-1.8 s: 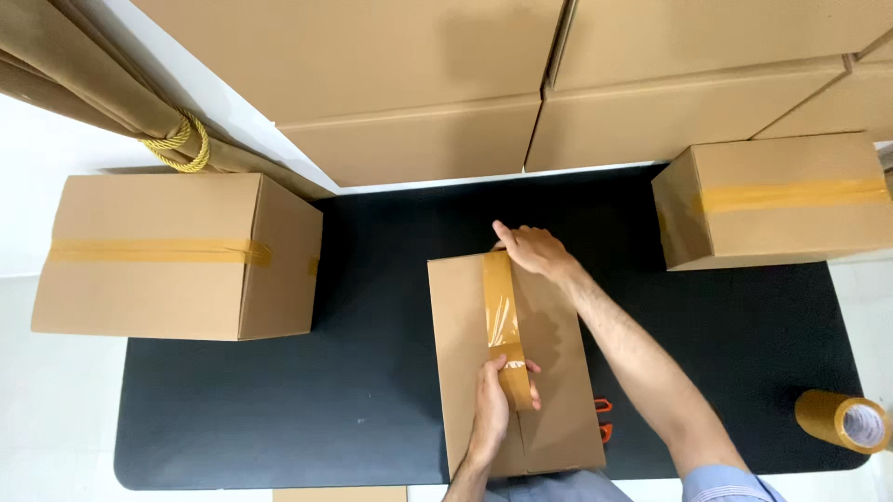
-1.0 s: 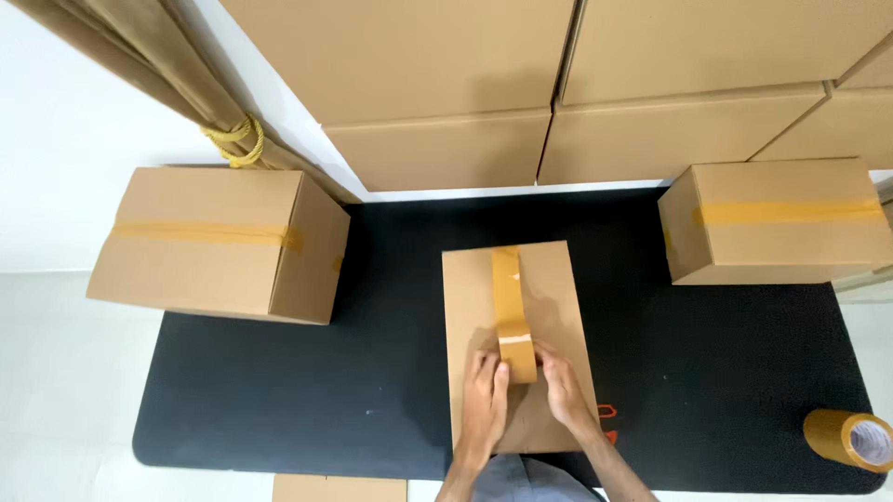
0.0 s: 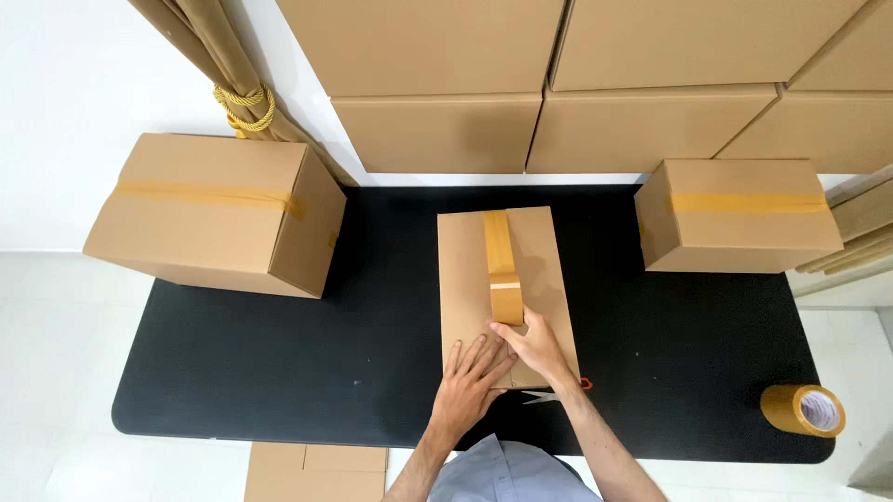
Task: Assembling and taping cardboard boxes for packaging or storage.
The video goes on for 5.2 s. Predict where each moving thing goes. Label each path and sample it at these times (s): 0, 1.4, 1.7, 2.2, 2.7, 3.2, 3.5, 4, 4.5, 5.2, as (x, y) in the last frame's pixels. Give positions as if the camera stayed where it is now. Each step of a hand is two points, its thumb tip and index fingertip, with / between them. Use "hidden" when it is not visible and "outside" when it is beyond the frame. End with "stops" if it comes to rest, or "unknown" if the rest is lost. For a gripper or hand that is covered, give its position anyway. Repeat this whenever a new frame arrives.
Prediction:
small cardboard box: (505, 300) (505, 284) (508, 282) (507, 280) (505, 268) (506, 269) (507, 265) (508, 275) (507, 274) (506, 265)
thin roll of brown packing tape: (507, 303) (506, 292) (511, 286) (516, 297) (522, 315) (524, 322) (528, 339) (526, 339) (519, 338) (531, 369)
left hand: (503, 390)/(518, 355) (498, 371)/(521, 338) (512, 366)/(523, 339) (507, 364)/(519, 334) (500, 354)/(512, 329) (502, 353)/(513, 328) (505, 350)/(514, 325) (508, 353)/(517, 316) (507, 352)/(513, 315) (508, 349)/(514, 324)
right hand: (493, 323)/(493, 312) (497, 317)/(498, 298) (499, 314)/(507, 289) (507, 318)/(510, 299) (512, 328)/(515, 307) (514, 330)/(516, 313) (523, 333)/(515, 340) (511, 355)/(510, 342) (509, 352)/(506, 340) (525, 366)/(515, 357)

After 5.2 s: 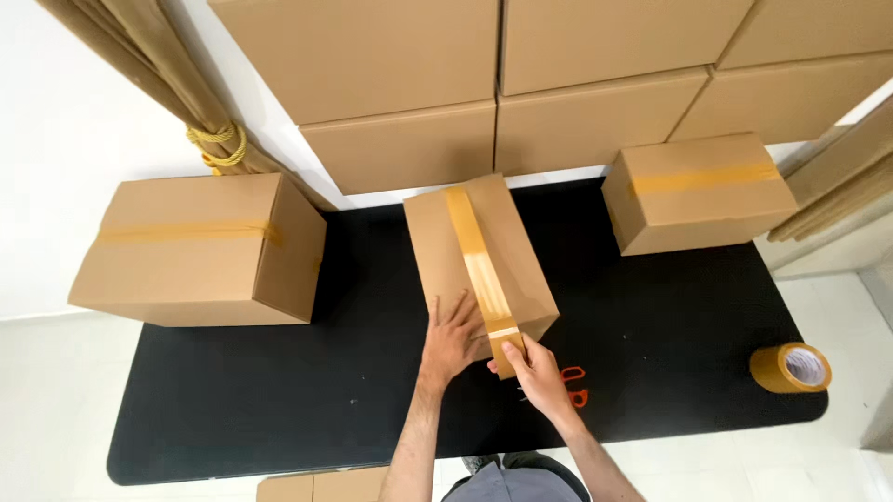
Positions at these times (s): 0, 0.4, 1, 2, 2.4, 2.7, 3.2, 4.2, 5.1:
thin roll of brown packing tape: (508, 353) (510, 359) (513, 372) (515, 384) (515, 384) (511, 384) (508, 374) stops
red-handled scissors: (567, 389) (567, 389) (567, 389) (567, 389) (567, 389) (567, 389) (567, 389) (558, 386) (612, 388)
left hand: (487, 340)/(490, 316) (486, 342)/(490, 317) (484, 339)/(490, 314) (489, 337)/(491, 305) (487, 336)/(469, 289) (477, 326)/(469, 287) (510, 324)/(465, 283) (510, 331)/(462, 283) (507, 331)/(457, 285)
right hand: (501, 350)/(493, 344) (501, 364)/(495, 356) (508, 367)/(504, 375) (511, 367)/(508, 392) (512, 371)/(509, 393) (510, 370)/(504, 389) (510, 379)/(508, 384) (577, 402)/(568, 373) (606, 408)/(603, 389)

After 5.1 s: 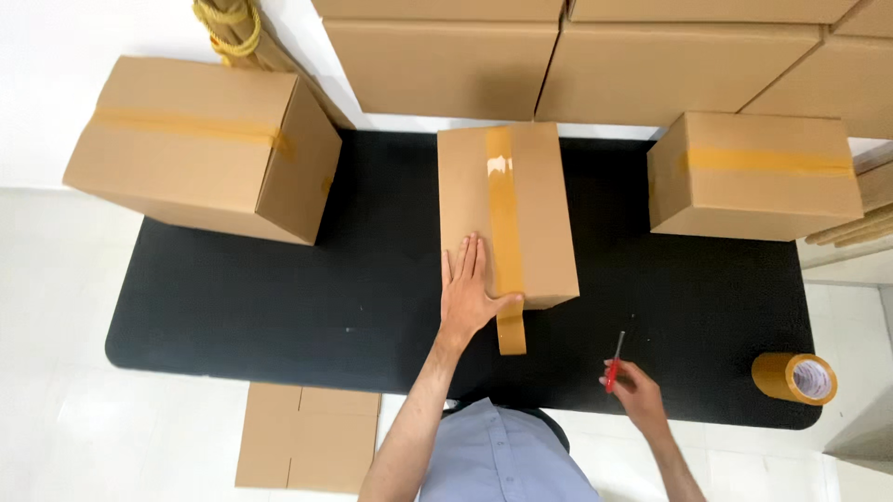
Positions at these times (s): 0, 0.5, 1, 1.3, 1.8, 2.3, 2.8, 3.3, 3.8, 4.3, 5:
thin roll of brown packing tape: (512, 336) (512, 340) (514, 347) (513, 347) (506, 350) (490, 363) (373, 353) (358, 341) stops
red-handled scissors: (614, 367) (586, 337) (563, 326) (557, 324) (550, 323) (546, 332) (529, 365) stops
left hand: (523, 296)/(478, 238) (520, 340)/(516, 334) (520, 345)/(525, 337) (520, 344)/(526, 341) (514, 345)/(520, 348) (507, 366)/(507, 373) (397, 356)/(387, 350) (377, 342)/(373, 341) (472, 318)/(477, 321) (498, 308)/(499, 317) (504, 310)/(473, 307)
right hand: (602, 383)/(604, 364) (592, 372)/(601, 352) (569, 358)/(580, 335) (562, 353)/(573, 334) (562, 347)/(569, 331) (561, 358)/(564, 343) (546, 385)/(547, 362) (537, 340)/(527, 336) (524, 308)/(510, 314) (511, 308)/(507, 313) (509, 309)/(509, 314)

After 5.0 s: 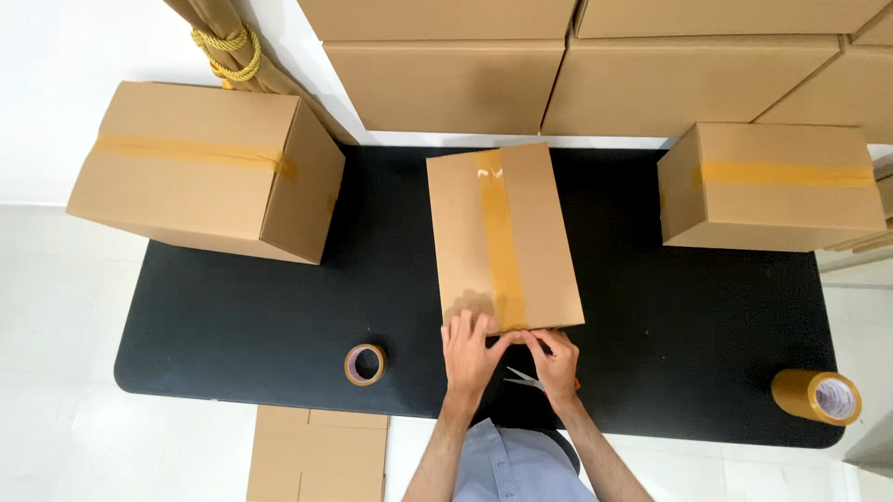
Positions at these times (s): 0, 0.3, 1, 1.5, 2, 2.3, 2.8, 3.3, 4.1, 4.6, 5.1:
small cardboard box: (502, 238) (505, 242) (499, 236) (499, 233) (489, 226) (489, 226) (496, 227) (507, 240) (489, 268) (484, 266) (479, 266)
left hand: (518, 335)/(486, 333) (523, 330)/(477, 300) (512, 330)/(487, 298) (515, 321)/(472, 275) (466, 237)/(451, 200) (471, 235)/(454, 201) (473, 238)/(458, 205) (454, 314)/(446, 297) (412, 343)/(440, 325) (412, 355)/(439, 351) (442, 334)/(424, 305)
right hand: (523, 333)/(523, 339) (526, 334)/(525, 335) (524, 327)/(542, 322) (532, 339)/(555, 311) (477, 277)/(476, 238) (461, 215)/(455, 181) (514, 129)/(498, 118) (590, 298)/(569, 285) (480, 358)/(486, 303) (445, 357)/(446, 314) (572, 326)/(584, 294)

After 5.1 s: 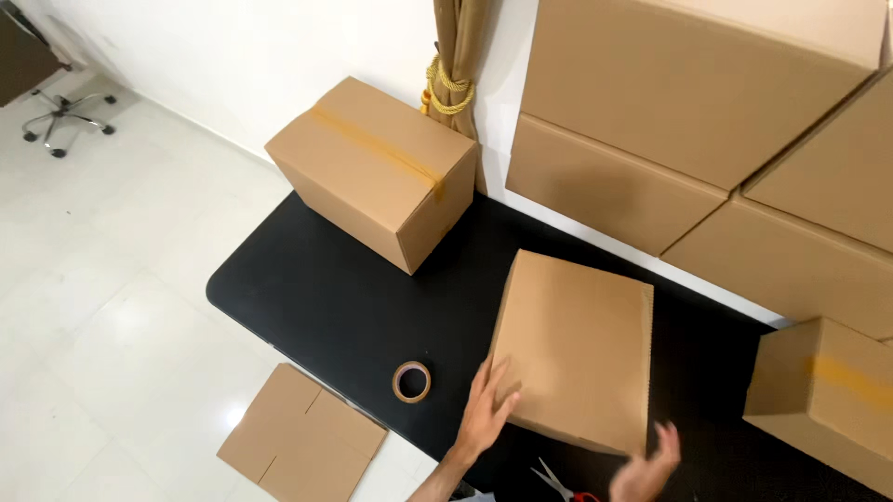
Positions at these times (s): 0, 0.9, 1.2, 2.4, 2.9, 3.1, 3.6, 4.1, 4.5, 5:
left hand: (517, 393)/(508, 359) (472, 375)/(458, 353) (579, 453)/(574, 435) (556, 386)/(540, 378) (553, 381)/(536, 380) (550, 381)/(536, 379) (592, 282)/(598, 252) (587, 316)/(588, 288) (562, 322)/(551, 326) (554, 325)/(549, 335)
right hand: (632, 452)/(659, 426) (594, 460)/(606, 467) (569, 457)/(572, 456) (574, 399)/(578, 390) (569, 389)/(572, 389) (572, 388)/(572, 390) (588, 389)/(595, 369) (586, 390)/(600, 368) (580, 394)/(586, 371) (576, 401)/(566, 386)

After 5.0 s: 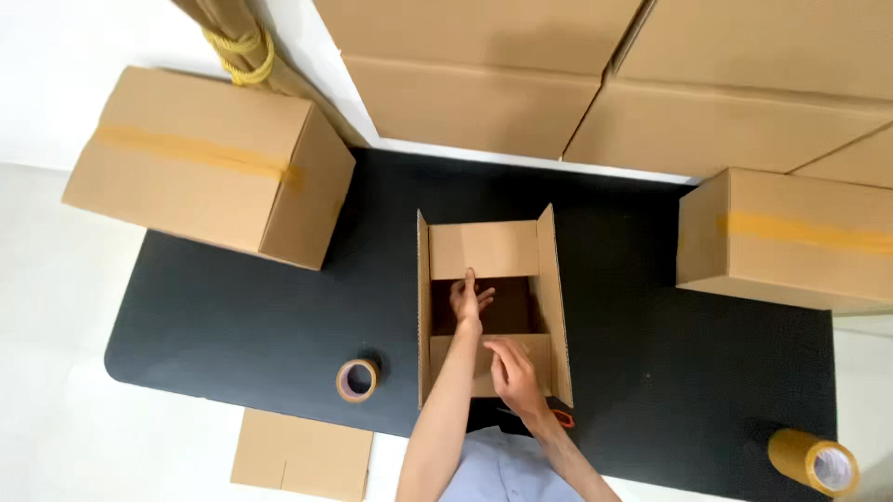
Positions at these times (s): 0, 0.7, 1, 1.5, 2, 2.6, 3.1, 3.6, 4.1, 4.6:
small cardboard box: (491, 307) (475, 308) (478, 307) (484, 310) (485, 306) (479, 311) (480, 311) (480, 313) (473, 311) (470, 311)
left hand: (469, 271)/(470, 279) (467, 267)/(470, 275) (468, 265)/(470, 273) (473, 338)/(467, 315) (455, 339)/(428, 313) (481, 343)/(443, 311) (475, 340)/(457, 313) (420, 351)/(418, 333) (382, 401)/(364, 388) (377, 374)/(368, 373)
right hand: (499, 356)/(486, 345) (538, 330)/(544, 306) (479, 355)/(508, 311) (485, 355)/(509, 319) (483, 356)/(505, 319) (493, 354)/(503, 324) (489, 353)/(504, 321) (465, 378)/(503, 322) (470, 375)/(507, 319) (461, 378)/(505, 323)

